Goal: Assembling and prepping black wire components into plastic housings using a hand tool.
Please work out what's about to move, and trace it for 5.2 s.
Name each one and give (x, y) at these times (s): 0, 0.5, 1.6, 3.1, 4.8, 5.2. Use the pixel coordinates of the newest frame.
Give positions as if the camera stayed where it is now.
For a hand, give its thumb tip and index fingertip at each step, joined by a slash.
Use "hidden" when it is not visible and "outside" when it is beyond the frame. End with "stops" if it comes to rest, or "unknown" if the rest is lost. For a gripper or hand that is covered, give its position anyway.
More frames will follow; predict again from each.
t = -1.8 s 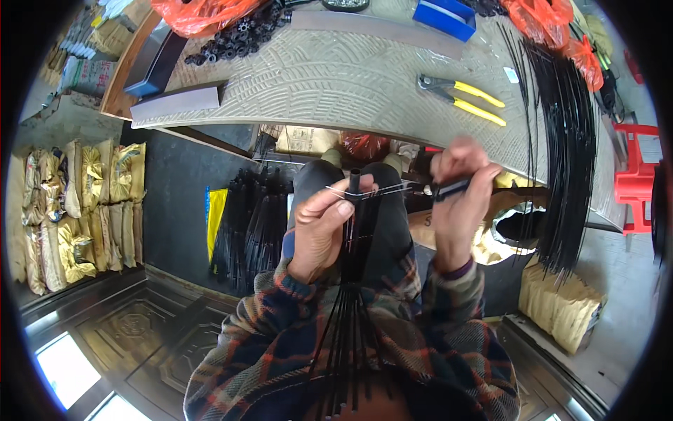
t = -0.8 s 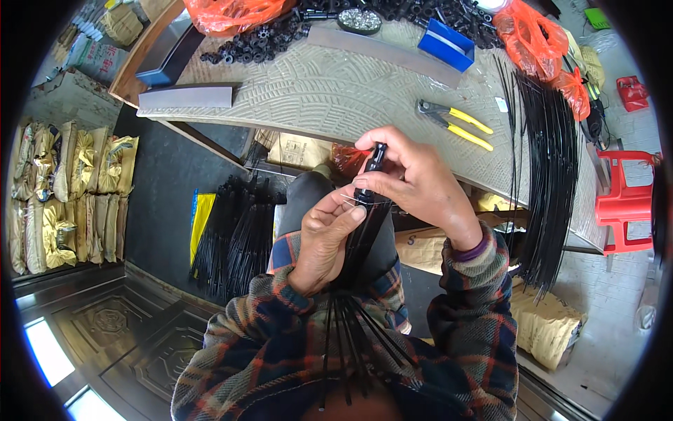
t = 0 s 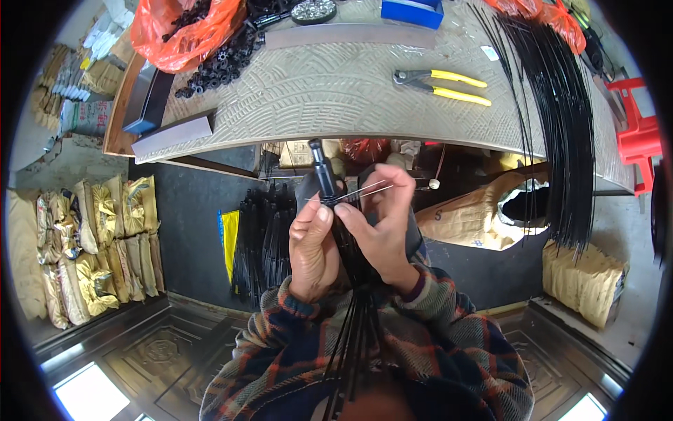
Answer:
bundle of black wire ribs: (360, 276) (364, 278) (299, 220) (239, 235) (238, 261) (252, 271)
black plastic tube housing: (323, 172) (297, 184) (305, 188) (248, 206) (248, 245) (264, 256)
left hand: (325, 211)/(333, 189) (302, 224)/(321, 193) (316, 219)/(291, 193) (256, 231)/(263, 210) (266, 274)/(282, 237) (286, 286)/(291, 242)
right hand: (338, 213)/(379, 167) (329, 226)/(328, 224) (319, 220)/(336, 209) (286, 233)/(290, 224) (286, 261)/(296, 234) (302, 259)/(305, 222)

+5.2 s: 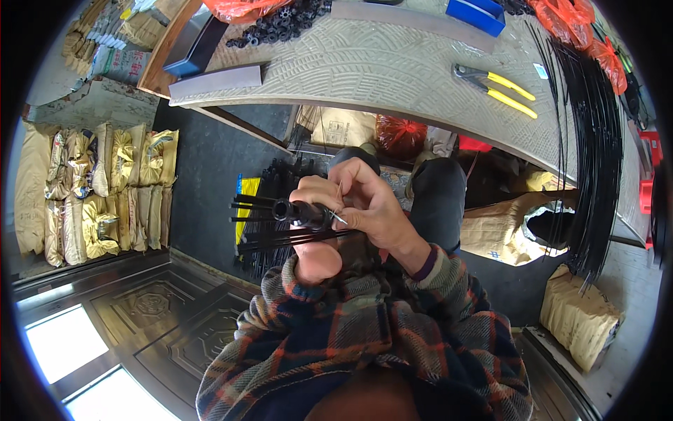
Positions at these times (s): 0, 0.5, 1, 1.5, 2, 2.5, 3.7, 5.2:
bundle of black wire ribs: (282, 226) (341, 192) (348, 223) (342, 261) (348, 254) (363, 245) (350, 215) (340, 273)
black plastic tube housing: (299, 213) (353, 188) (364, 224) (360, 249) (370, 240) (379, 232) (367, 216) (369, 254)
yellow-handled cutting pliers: (490, 84) (493, 88) (503, 89) (439, 224) (450, 224) (460, 212) (443, 234) (436, 278)
left hand: (322, 245)/(331, 204) (378, 200)/(374, 190) (382, 227)/(369, 220) (377, 255)/(370, 245) (383, 253)/(381, 232) (386, 245)/(391, 222) (384, 224)/(378, 210) (379, 294)/(410, 246)
right hand: (338, 224)/(346, 188) (489, 113)/(497, 99) (500, 105)/(513, 105) (472, 210)/(438, 179) (469, 192)/(450, 191) (482, 197)/(455, 166) (459, 202)/(461, 202) (456, 317)/(443, 270)

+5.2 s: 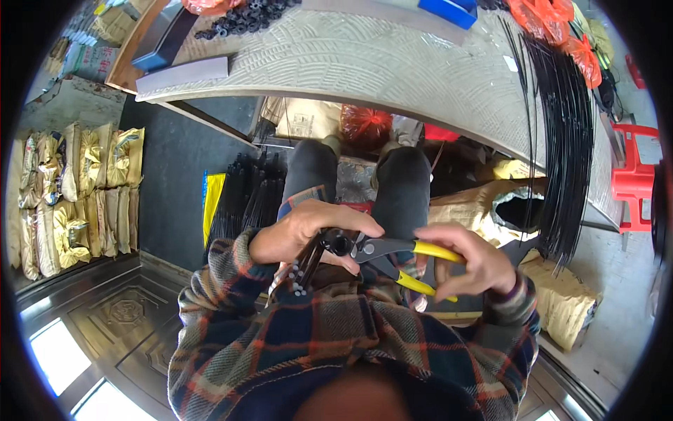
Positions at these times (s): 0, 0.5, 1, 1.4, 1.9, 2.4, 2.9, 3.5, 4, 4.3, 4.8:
bundle of black wire ribs: (309, 263) (307, 233) (270, 217) (240, 215) (251, 205) (255, 257) (264, 212) (276, 193) (287, 165) (261, 171) (254, 180)
black plastic tube housing: (338, 242) (328, 213) (297, 204) (268, 205) (273, 193) (297, 240) (295, 201) (305, 175) (321, 141) (281, 144) (277, 155)
yellow-handled cutting pliers: (408, 262) (395, 217) (367, 202) (367, 184) (370, 203) (388, 255) (376, 229) (383, 205) (347, 233) (358, 202) (367, 198)
left hand: (350, 283)/(379, 232) (361, 242)/(356, 200) (342, 221)/(311, 138) (313, 207)/(284, 130) (311, 203)/(284, 134) (328, 276)/(355, 222) (325, 247)/(347, 204) (288, 201)/(337, 173) (288, 166)/(339, 174) (257, 170)/(318, 162) (254, 185)/(318, 170)
right hand: (431, 301)/(414, 254) (401, 240)/(400, 210) (361, 227)/(367, 209) (381, 179)/(363, 151) (370, 211)/(370, 192) (402, 289)/(373, 242) (401, 266)/(388, 223) (398, 225)/(392, 205) (374, 249)/(354, 262) (359, 230)/(361, 216) (374, 221)/(374, 199)

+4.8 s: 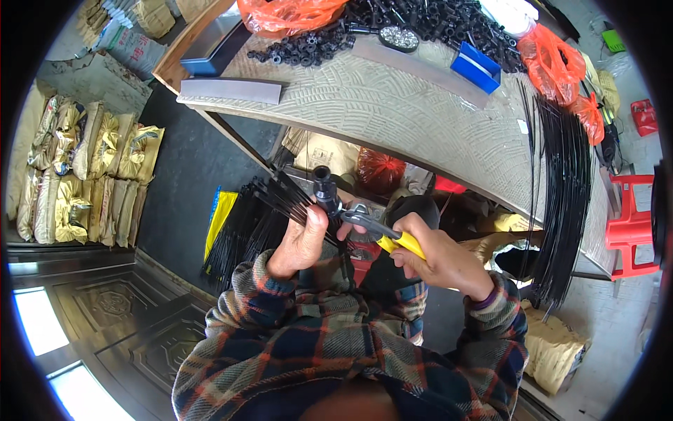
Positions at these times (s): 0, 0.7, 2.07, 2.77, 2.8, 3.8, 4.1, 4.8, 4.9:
bundle of black wire ribs: (300, 208) (318, 216) (293, 250) (280, 263) (278, 262) (290, 239) (284, 234) (273, 239) (275, 245)
black plastic tube housing: (325, 189) (336, 209) (334, 230) (320, 246) (316, 245) (325, 221) (316, 218) (305, 220) (307, 224)
yellow-handled cutting pliers: (391, 238) (410, 23) (399, 199) (401, 216) (397, 216) (398, 243) (391, 231) stops
left hand: (307, 214)/(353, 208) (327, 208)/(357, 206) (318, 246)/(355, 227) (310, 262)/(343, 241) (308, 262)/(341, 240) (302, 236)/(343, 222) (300, 239)/(342, 220) (295, 239)/(338, 213) (300, 243)/(338, 213)
right hand: (395, 258)/(397, 239) (409, 45)/(419, 44) (352, 250)/(360, 231) (339, 259)/(343, 249) (338, 258)/(341, 249) (428, 245)/(411, 230) (418, 228)/(404, 213) (419, 227)/(405, 197) (422, 230)/(410, 205)

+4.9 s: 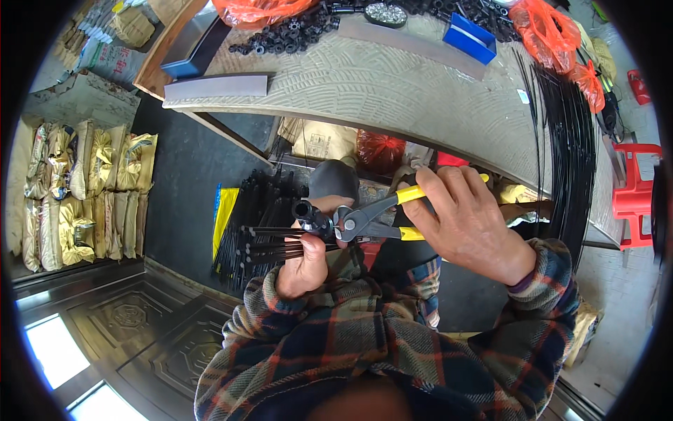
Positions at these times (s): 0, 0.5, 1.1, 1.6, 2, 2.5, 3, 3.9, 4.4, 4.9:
bundle of black wire ribs: (282, 244) (295, 223) (300, 242) (272, 221) (453, 200) (392, 212) (381, 213) (351, 176) (418, 182) (424, 178)
black plastic tube housing: (312, 218) (332, 210) (337, 224) (228, 196) hidden hidden hidden hidden hidden hidden
yellow-handled cutting pliers: (401, 215) (411, 228) (417, 238) (446, 102) stops
black plastic ring cap: hidden hidden hidden hidden hidden hidden hidden (370, 96) (430, 146) (437, 143)
left hand: (308, 240)/(343, 203) (318, 228)/(361, 201) (326, 247)/(360, 216) (255, 215)/(268, 186) (340, 168)/(365, 178) (400, 217)/(397, 195) (393, 210)/(392, 194) (374, 177)/(365, 144) (436, 187)/(427, 159) (441, 185)/(432, 157)
right hand: (430, 212)/(416, 188) (439, 240)/(418, 226) (434, 257)/(417, 239) (406, 184)/(417, 166) (473, 203)/(454, 182) (372, 218)/(382, 179) (400, 188)/(397, 186) (378, 78)/(368, 76) (440, 139)/(426, 136) (447, 144)/(446, 138)

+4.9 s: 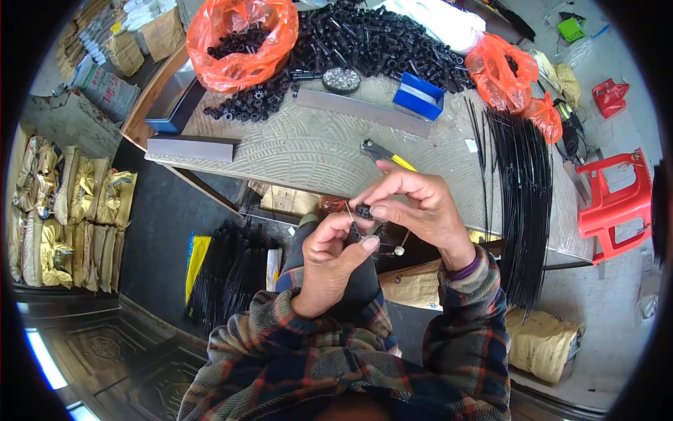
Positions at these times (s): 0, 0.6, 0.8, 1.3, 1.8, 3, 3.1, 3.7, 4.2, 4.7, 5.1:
bundle of black wire ribs: (356, 240) (341, 235) (342, 247) (337, 258) (327, 277) (302, 284) (305, 276) (297, 298) (311, 298) (301, 297) (302, 307)
yellow-handled cutting pliers: (392, 161) (392, 161) (392, 161) (392, 161) (392, 161) (392, 161) (392, 161) (392, 161) (392, 161) (396, 163) (378, 243)
black plastic ring cap: (365, 212) (348, 213) (351, 215) (345, 219) (324, 242) (299, 263) (304, 250) (289, 282) (304, 286) (301, 265) (302, 258)
left hand: (373, 244)/(363, 222) (348, 241)/(346, 218) (344, 236)/(343, 214) (340, 237)/(335, 209) (319, 258)/(317, 234) (293, 269)/(296, 245) (300, 263)/(296, 233) (305, 291)/(298, 267) (330, 311)/(320, 286) (285, 273)/(325, 267) (289, 266)/(319, 268)
right hand: (373, 212)/(373, 206) (356, 229)/(356, 209) (360, 222)/(359, 208) (355, 233)/(363, 207) (322, 266)/(332, 253) (307, 272)/(317, 257) (307, 264)/(316, 246) (309, 278)/(307, 266) (320, 285)/(315, 277) (392, 173)/(409, 172) (387, 231)/(370, 214)

